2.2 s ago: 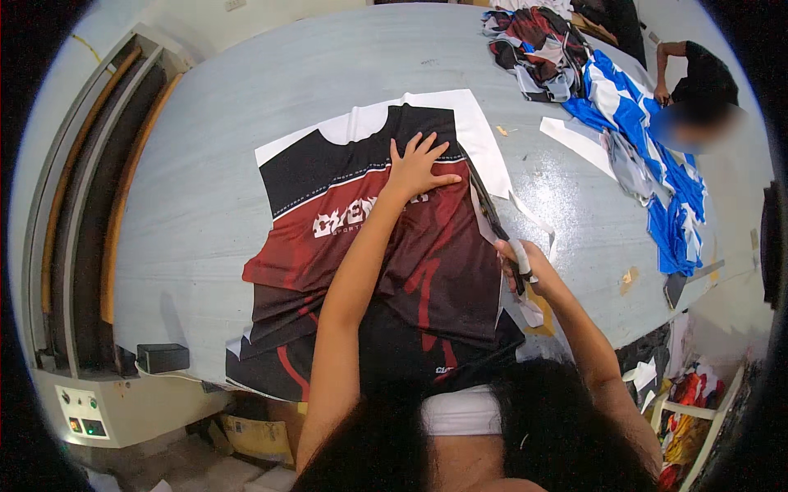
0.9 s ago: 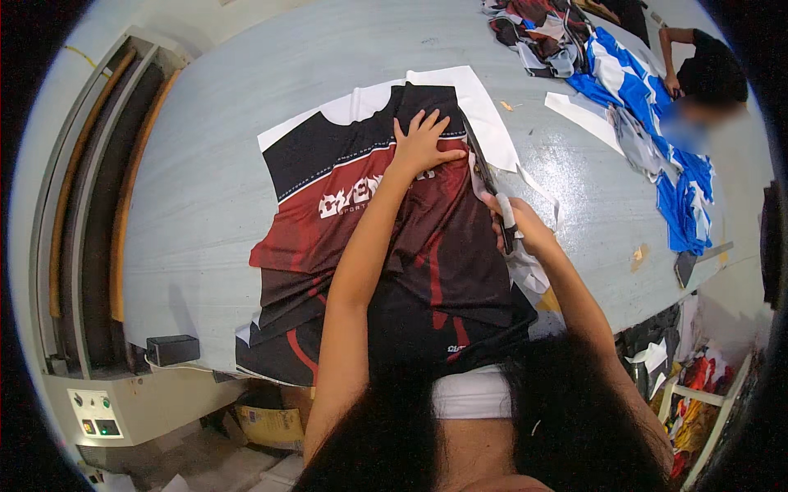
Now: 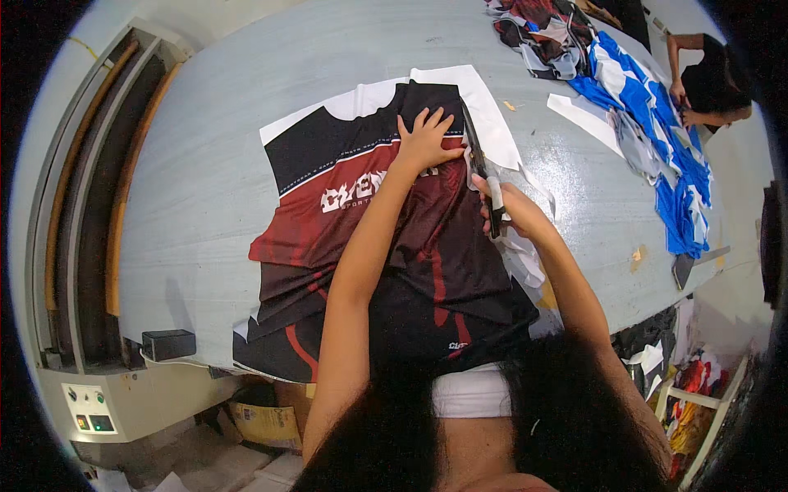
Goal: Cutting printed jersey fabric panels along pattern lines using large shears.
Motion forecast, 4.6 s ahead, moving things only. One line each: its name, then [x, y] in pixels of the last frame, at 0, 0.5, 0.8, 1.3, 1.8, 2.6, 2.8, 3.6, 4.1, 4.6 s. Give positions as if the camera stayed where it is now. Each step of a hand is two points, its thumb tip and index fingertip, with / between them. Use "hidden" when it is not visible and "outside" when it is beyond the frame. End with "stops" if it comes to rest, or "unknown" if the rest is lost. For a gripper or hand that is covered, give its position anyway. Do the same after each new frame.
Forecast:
large black tailor's shears: [480, 161] [479, 158] [475, 151] [474, 146] [474, 146] [472, 147] stops
right hand: [477, 176]/[483, 201] [473, 176]/[484, 198] [473, 163]/[476, 189] [470, 157]/[473, 181] [469, 158]/[475, 181] [469, 158]/[471, 184] [471, 153]/[473, 179] [468, 156]/[471, 176] [472, 154]/[473, 178] [464, 159]/[471, 184]

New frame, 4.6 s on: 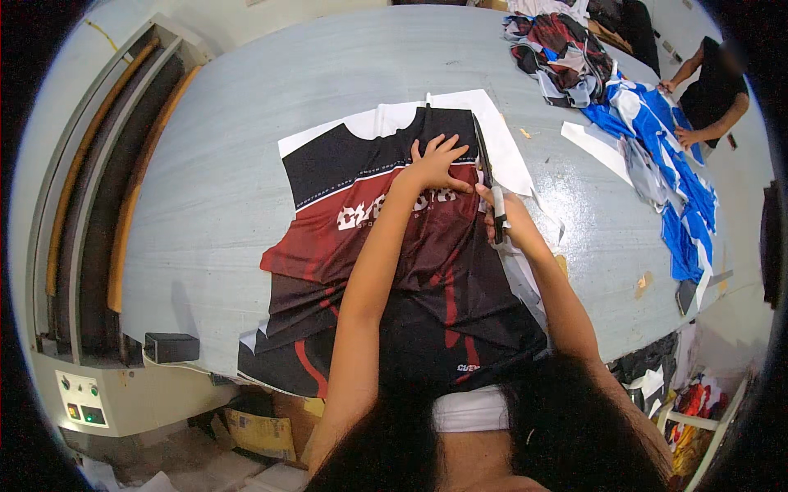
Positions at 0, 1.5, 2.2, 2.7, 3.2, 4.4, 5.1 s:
large black tailor's shears: [485, 169] [485, 156] [485, 152] [481, 137] [481, 131] [609, 211] [608, 231]
white fabric offcut strip: [510, 155] [510, 155] [510, 155] [510, 155] [510, 155] [635, 205] [615, 225]
right hand: [480, 185]/[485, 210] [478, 169]/[487, 191] [475, 164]/[485, 188] [474, 147]/[482, 173] [469, 143]/[481, 163] [622, 240]/[609, 247] [631, 297]/[597, 270]

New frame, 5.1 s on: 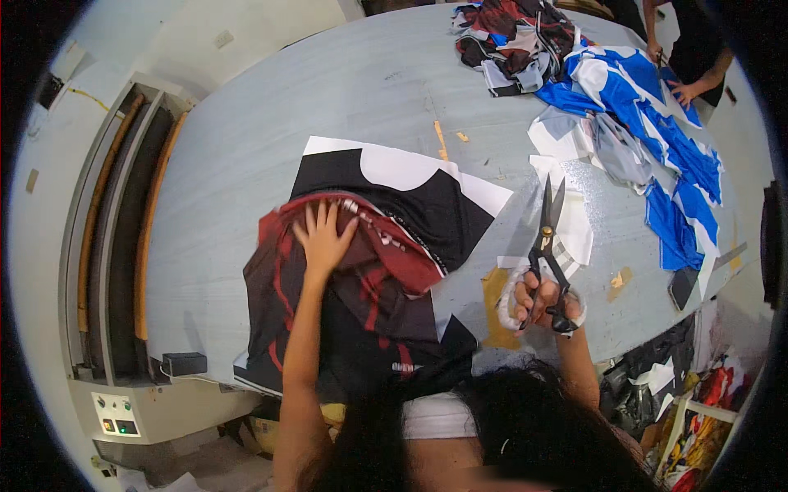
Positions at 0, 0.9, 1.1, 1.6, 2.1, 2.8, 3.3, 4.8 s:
large black tailor's shears: [545, 236] [536, 239] [529, 241] [531, 236] [534, 240] [537, 246] [508, 254] [517, 322]
red and black printed jersey panel: [357, 271] [359, 235] [333, 203] [298, 198] [303, 252] [313, 210] [312, 203] [307, 229]
left hand: [355, 224]/[333, 201] [354, 263]/[316, 249] [276, 212]/[259, 198] [288, 192]/[266, 186] [431, 296]/[401, 257] [415, 121]/[384, 110] [414, 115]/[386, 107] [460, 191]/[449, 157]
right hand: [578, 310]/[536, 281] [536, 324]/[525, 291] [531, 322]/[513, 291] [525, 303]/[516, 278] [525, 311]/[516, 286] [533, 323]/[525, 298] [509, 334]/[499, 310] [544, 355]/[512, 346]

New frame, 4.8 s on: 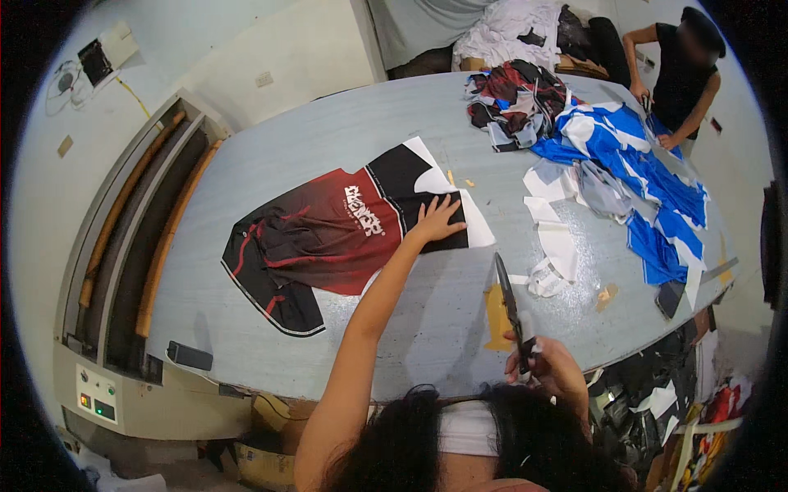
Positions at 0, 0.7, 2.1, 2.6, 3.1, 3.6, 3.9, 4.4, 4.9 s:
large black tailor's shears: [513, 314] [553, 304] [530, 289] [503, 310] [480, 315] [461, 269] [445, 264] [480, 249] [473, 249]
left hand: [466, 229]/[459, 202] [476, 228]/[468, 204] [459, 177]/[467, 172] [488, 361]/[532, 318] [482, 304]/[471, 284] [413, 208]/[413, 210] [406, 236]/[394, 218] [463, 252]/[462, 196] [425, 224]/[426, 186]
right hand: [539, 338]/[511, 340] [600, 336]/[554, 319] [576, 380]/[545, 354] [557, 354]/[486, 345] [521, 338]/[463, 360] [545, 267]/[540, 254] [528, 220]/[520, 201] [476, 208]/[481, 175] [543, 210]/[543, 190]

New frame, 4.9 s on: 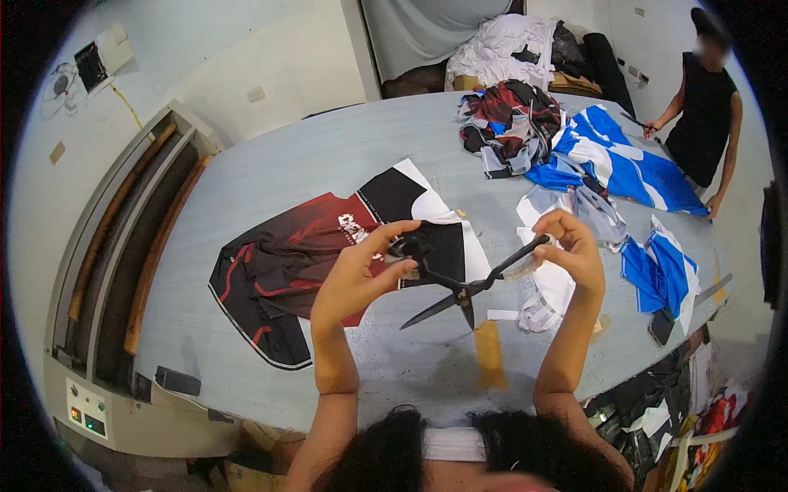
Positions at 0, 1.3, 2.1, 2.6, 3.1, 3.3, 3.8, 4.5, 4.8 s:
large black tailor's shears: [463, 294] [465, 312] [440, 300] [448, 327] [458, 330] [457, 333] [464, 322] [448, 315] [450, 310]
left hand: [414, 269]/[415, 228] [416, 315]/[435, 253] [437, 286]/[440, 247] [378, 259]/[407, 223] [405, 277]/[436, 264] [411, 289]/[437, 279] [423, 271]/[421, 252] [388, 322]/[406, 267] [395, 309]/[409, 251]
right hand: [537, 251]/[538, 229] [490, 289]/[489, 255] [445, 306]/[437, 276] [459, 291]/[459, 264] [459, 309]/[458, 285] [456, 318]/[456, 297] [511, 289]/[524, 256] [446, 297]/[448, 272] [449, 294]/[451, 274]

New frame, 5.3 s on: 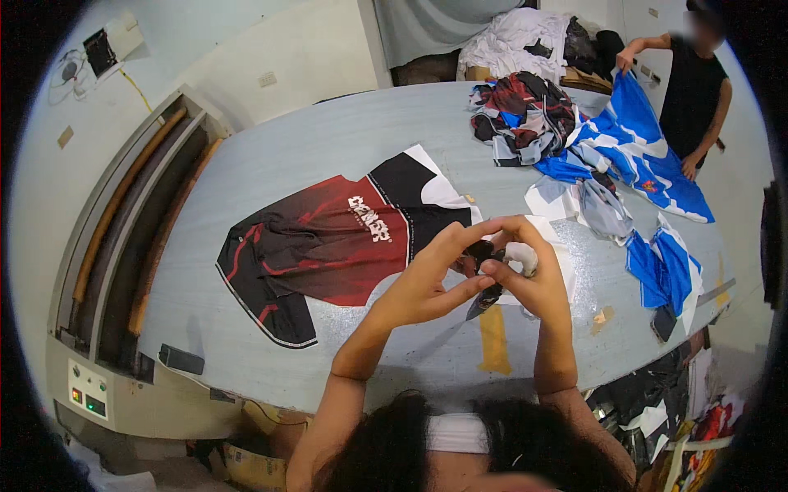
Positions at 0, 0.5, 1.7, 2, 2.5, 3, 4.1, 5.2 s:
large black tailor's shears: [488, 290] [455, 305] [446, 305] [436, 305] [393, 322] [399, 306] [428, 295] [430, 333]
left hand: [488, 281]/[496, 217] [400, 310]/[424, 251] [405, 312]/[417, 244] [377, 310]/[399, 270] [330, 326]/[344, 289] [341, 307]/[354, 272] [396, 289]/[401, 255] [362, 339]/[372, 305]
right hand: [482, 263]/[491, 230] [535, 288]/[534, 266] [472, 299]/[473, 231] [502, 260]/[503, 220] [387, 304]/[378, 274] [410, 272]/[397, 236] [440, 285]/[429, 251] [429, 312]/[416, 291]

